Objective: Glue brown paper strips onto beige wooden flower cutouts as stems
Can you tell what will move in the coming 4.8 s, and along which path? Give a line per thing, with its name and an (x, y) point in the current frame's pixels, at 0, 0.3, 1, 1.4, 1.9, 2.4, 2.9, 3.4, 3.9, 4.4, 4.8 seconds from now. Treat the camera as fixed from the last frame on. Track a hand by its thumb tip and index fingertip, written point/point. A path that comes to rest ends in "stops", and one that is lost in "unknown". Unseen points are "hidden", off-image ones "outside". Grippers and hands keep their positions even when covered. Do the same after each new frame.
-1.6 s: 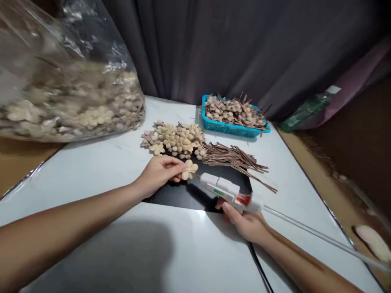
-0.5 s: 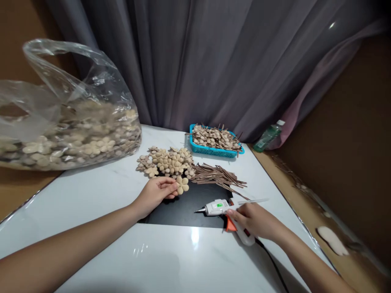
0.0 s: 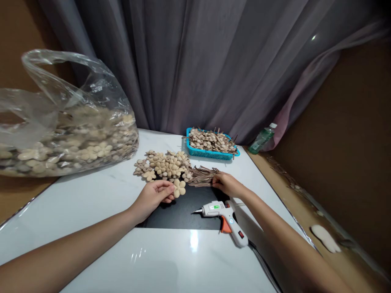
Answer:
beige flower cutout: (179, 188) (179, 188) (185, 202) (196, 214) (196, 220) (196, 225) (192, 222) (195, 218) (194, 245) (192, 215) (194, 221)
brown paper strip: hidden hidden (219, 165) (191, 179) (183, 197) (184, 200) (188, 194) (183, 194) (197, 194) (193, 183) (194, 185)
left hand: (177, 187)/(176, 189) (178, 187)/(176, 189) (180, 198)/(179, 200) (187, 212)/(190, 212) (191, 220)/(192, 223) (190, 224)/(189, 226) (186, 219)/(187, 221) (188, 216)/(188, 222) (188, 241)/(191, 243) (186, 212)/(184, 216) (188, 218)/(186, 222)
right hand: (214, 185)/(213, 185) (216, 179)/(216, 182) (223, 162)/(220, 160) (196, 182)/(197, 179) (187, 199)/(183, 194) (188, 201)/(179, 197) (189, 187)/(186, 190) (184, 193)/(180, 190) (201, 176)/(204, 182) (200, 178)/(202, 182) (200, 181)/(205, 173)

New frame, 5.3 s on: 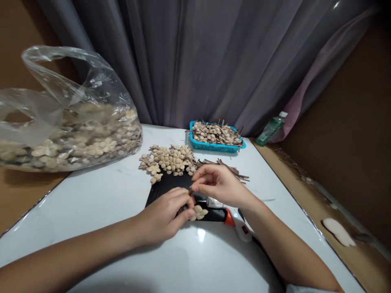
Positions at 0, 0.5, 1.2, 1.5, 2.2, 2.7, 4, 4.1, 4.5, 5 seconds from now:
beige flower cutout: (199, 212) (201, 219) (201, 221) (202, 221) (198, 210) (198, 211) (198, 209) (198, 209) (197, 207) (193, 196)
brown paper strip: (191, 191) (192, 190) (199, 185) (199, 185) (192, 190) (193, 190) (192, 190) (193, 189) (197, 180) (198, 178)
left hand: (193, 211)/(193, 216) (195, 215)/(194, 219) (195, 219)/(195, 222) (195, 218)/(195, 222) (193, 208)/(192, 214) (193, 208)/(192, 213) (193, 205)/(193, 211) (193, 206)/(194, 212) (191, 204)/(191, 210) (192, 192)/(188, 200)
right hand: (192, 189)/(194, 182) (197, 186)/(206, 180) (210, 168)/(224, 164) (209, 169)/(222, 166) (196, 188)/(206, 178) (196, 186)/(205, 178) (197, 191)/(204, 179) (198, 186)/(207, 175) (205, 173)/(217, 165) (204, 171)/(216, 164)

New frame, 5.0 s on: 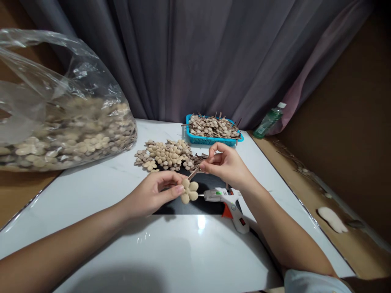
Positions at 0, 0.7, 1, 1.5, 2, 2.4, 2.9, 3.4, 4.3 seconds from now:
beige flower cutout: (189, 191) (179, 175) (180, 178) (180, 179) (189, 199) (189, 199) (181, 186) (181, 178) (182, 182)
brown paper strip: (194, 173) (193, 176) (194, 178) (194, 179) (186, 186) (186, 184) (216, 169) (179, 198) (174, 200)
left hand: (187, 187)/(184, 196) (179, 175)/(184, 178) (180, 175)/(188, 179) (180, 176)/(186, 180) (185, 197)/(185, 203) (185, 196)/(182, 201) (182, 182)/(178, 188) (179, 177)/(179, 179) (180, 180)/(182, 181)
right hand: (200, 166)/(212, 158) (200, 166)/(212, 159) (199, 167)/(211, 159) (201, 168)/(211, 159) (190, 185)/(201, 172) (189, 183)/(202, 171) (216, 159)/(232, 156) (193, 195)/(200, 193) (189, 191)/(195, 197)

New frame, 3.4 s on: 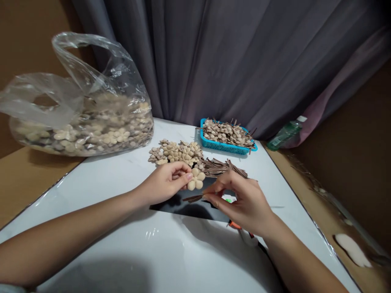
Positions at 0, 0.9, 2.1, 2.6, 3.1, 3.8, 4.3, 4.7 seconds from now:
beige flower cutout: (195, 179) (198, 183) (205, 176) (205, 177) (202, 185) (197, 188) stops
brown paper strip: (195, 198) (190, 199) (196, 185) (195, 188) (192, 199) (196, 168) stops
left hand: (195, 177)/(193, 179) (195, 181)/(196, 182) (199, 191)/(198, 179) (202, 191)/(201, 182) (190, 187)/(195, 171) (199, 184)/(197, 190) (196, 183)/(194, 188) (196, 182)/(194, 184)
right hand: (209, 197)/(217, 196) (205, 192)/(211, 200) (205, 178)/(212, 166) (206, 178)/(212, 165) (204, 184)/(205, 173) (201, 185)/(205, 174) (200, 183)/(210, 173) (202, 180)/(210, 171)

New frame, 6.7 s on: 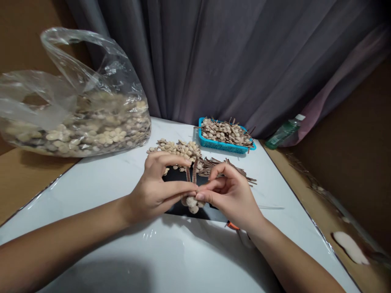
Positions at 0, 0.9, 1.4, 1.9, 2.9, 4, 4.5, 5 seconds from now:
beige flower cutout: (194, 202) (196, 191) (195, 194) (194, 196) (194, 187) (204, 170) (197, 177) (192, 188)
brown paper strip: (192, 174) (194, 169) (193, 171) (193, 172) (193, 172) (199, 153) (191, 157) (187, 165)
left hand: (188, 189)/(198, 189) (194, 185)/(190, 188) (192, 189)/(188, 196) (190, 189)/(192, 186) (191, 180)/(190, 187) (177, 177)/(173, 187) (187, 180)/(186, 176) (187, 183)/(187, 188)
right hand: (197, 195)/(213, 181) (202, 184)/(211, 174) (202, 188)/(215, 179) (200, 191)/(213, 178) (196, 187)/(206, 175) (213, 168)/(220, 161) (207, 176)/(212, 168) (198, 183)/(197, 188)

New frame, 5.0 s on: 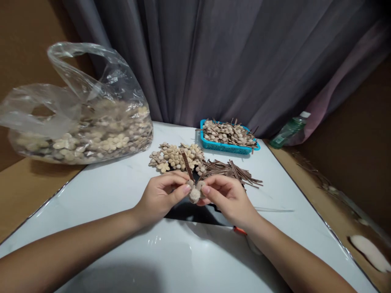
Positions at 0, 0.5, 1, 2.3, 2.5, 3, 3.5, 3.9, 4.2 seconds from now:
beige flower cutout: (195, 192) (193, 193) (195, 193) (194, 196) (194, 202) (191, 212) (195, 200) (197, 201) (198, 203)
brown paper strip: (189, 169) (192, 175) (188, 174) (190, 174) (189, 181) (187, 193) (191, 178) (193, 225) (193, 227)
left hand: (190, 187)/(190, 192) (181, 192)/(181, 190) (188, 200)/(192, 201) (192, 191)/(188, 201) (193, 191)/(193, 191) (190, 179)/(189, 185) (192, 193)/(191, 199) (186, 207)/(190, 208) (189, 203)/(193, 208)
right hand: (201, 187)/(200, 192) (201, 187)/(199, 193) (205, 193)/(200, 194) (196, 192)/(194, 194) (195, 192)/(196, 200) (190, 202)/(194, 209) (197, 193)/(197, 198) (206, 215)/(203, 220) (205, 218)/(204, 227)

